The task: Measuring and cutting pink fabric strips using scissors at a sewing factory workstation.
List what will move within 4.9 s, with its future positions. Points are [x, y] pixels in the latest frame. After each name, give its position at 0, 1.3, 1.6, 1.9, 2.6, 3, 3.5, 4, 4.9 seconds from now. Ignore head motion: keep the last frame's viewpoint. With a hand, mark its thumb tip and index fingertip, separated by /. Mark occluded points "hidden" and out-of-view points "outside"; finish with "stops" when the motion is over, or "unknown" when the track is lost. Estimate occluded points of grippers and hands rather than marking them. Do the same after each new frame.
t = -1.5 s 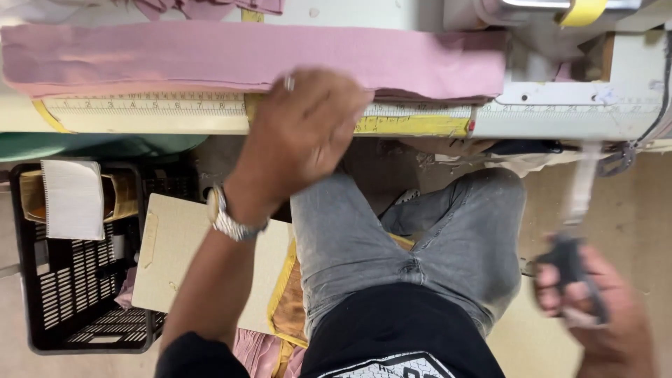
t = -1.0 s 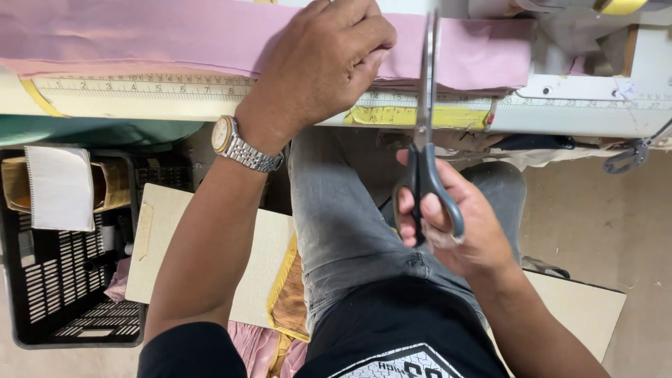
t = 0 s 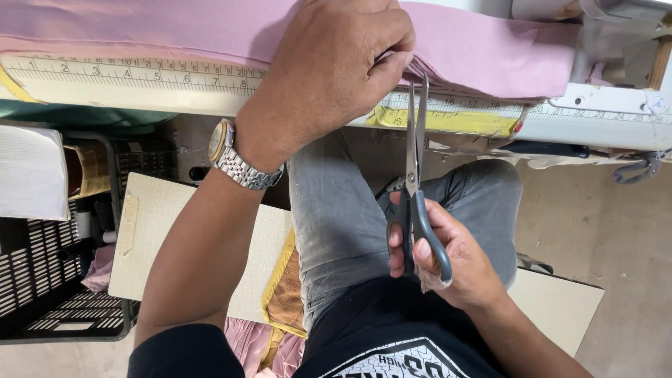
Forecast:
black-handled scissors: [413, 181] [416, 122] [419, 115] [426, 92] [427, 82] [427, 65] [472, 112] [423, 198] [416, 134]
long stack of pink fabric strips: [247, 29] [242, 22] [242, 23] [240, 23] [233, 24] [231, 25] [259, 13] [218, 21] [226, 21]
left hand: [397, 47]/[389, 66] [394, 70]/[405, 73] [395, 74]/[407, 77] [397, 75]/[408, 78] [394, 78]/[407, 77] [397, 82]/[406, 72] [288, 1]/outside [401, 84]/[401, 70] [398, 76]/[408, 65]
right hand: [418, 248]/[393, 198] [417, 170]/[383, 147] [420, 165]/[385, 142] [433, 144]/[384, 124] [446, 123]/[389, 119] [455, 98]/[396, 116] [450, 191]/[424, 138] [425, 269]/[399, 215] [403, 195]/[392, 145]

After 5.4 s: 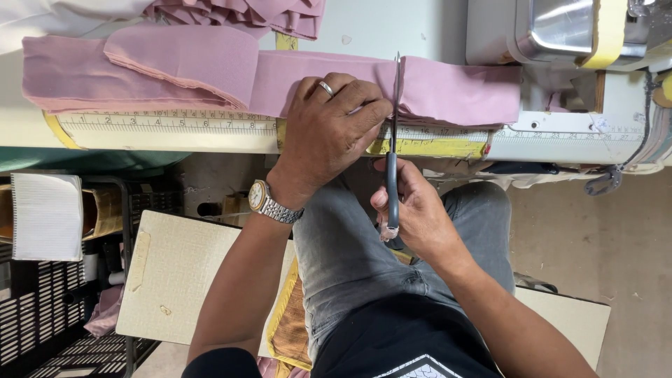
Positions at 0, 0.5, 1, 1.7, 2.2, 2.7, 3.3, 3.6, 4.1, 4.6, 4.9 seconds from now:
black-handled scissors: [393, 149] [397, 130] [397, 119] [402, 111] [420, 172] [406, 218] [398, 175] [393, 167] [390, 152] [390, 138] [395, 149]
left hand: [377, 106]/[381, 109] [380, 117]/[387, 111] [377, 118]/[384, 113] [384, 125]/[385, 117] [252, 73]/[253, 62] [377, 121]/[381, 110] [374, 126]/[387, 105] [378, 110]/[386, 105] [374, 111]/[380, 111] [370, 114]/[380, 117] [386, 88]/[386, 55]
right hand: [370, 193]/[372, 168] [389, 171]/[374, 160] [406, 156]/[382, 165] [420, 129]/[392, 150] [413, 238]/[397, 187] [414, 271]/[388, 238] [398, 226]/[377, 196] [388, 211]/[373, 190] [379, 189]/[369, 174] [391, 177]/[373, 178] [388, 202]/[379, 173]

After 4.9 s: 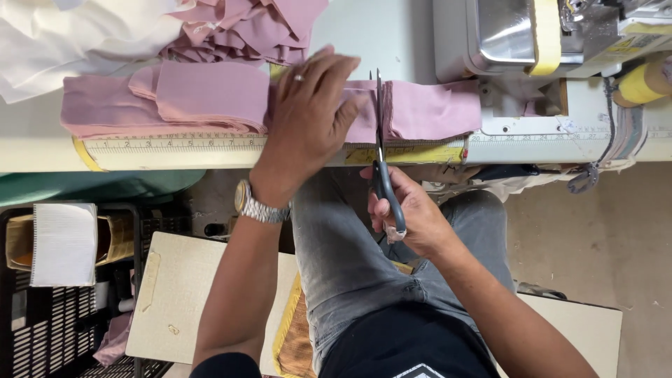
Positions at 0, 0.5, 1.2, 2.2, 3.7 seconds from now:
black-handled scissors: [380, 155] [378, 145] [375, 146] [438, 228] [589, 234]
long stack of pink fabric strips: [236, 99] [235, 99] [235, 102] [240, 100] [257, 86]
short pink fabric offcut stack: [433, 110] [433, 110] [433, 110] [433, 110] outside
left hand: [363, 101]/[363, 74] [362, 106]/[361, 107] [361, 111]/[362, 110] [350, 76]/[352, 71] unknown
right hand: [376, 202]/[368, 179] [379, 194]/[358, 172] [376, 186]/[366, 174] [463, 283]/[413, 246] [554, 245]/[561, 228]

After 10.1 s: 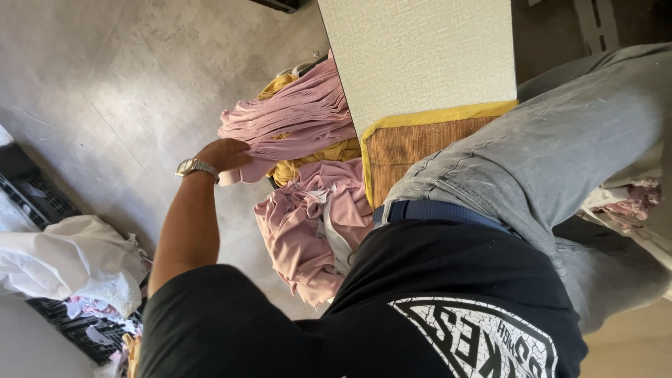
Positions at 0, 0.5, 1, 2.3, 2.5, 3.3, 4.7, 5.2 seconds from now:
bundle of narrow pink fabric strips: [257, 163] [291, 169] [410, 239] outside outside outside hidden hidden
small bunch of pink fabric strips: hidden hidden hidden hidden hidden hidden [77, 167] [320, 138]
left hand: [252, 156]/[249, 147] [288, 162]/[287, 164] [382, 220]/[413, 233] outside outside outside outside [316, 95]/[314, 94]

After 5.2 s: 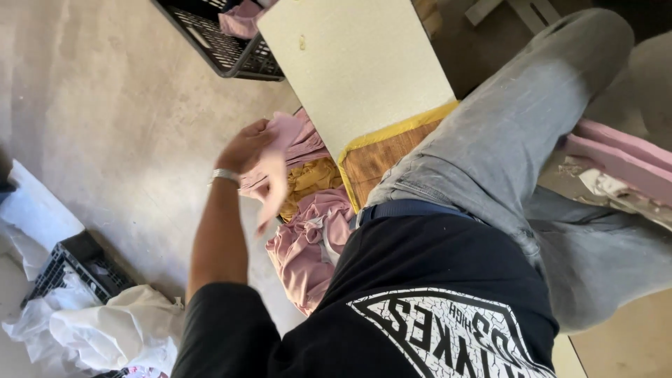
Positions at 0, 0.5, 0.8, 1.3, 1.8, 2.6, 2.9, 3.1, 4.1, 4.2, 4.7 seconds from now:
bundle of narrow pink fabric strips: hidden outside outside outside outside outside outside outside outside outside [653, 258]
small bunch of pink fabric strips: [275, 158] [307, 177] hidden hidden hidden hidden hidden hidden hidden hidden hidden
left hand: [280, 131]/[279, 130] [336, 89]/[335, 79] [630, 261]/outside outside outside outside outside outside outside outside [670, 257]/[670, 257]

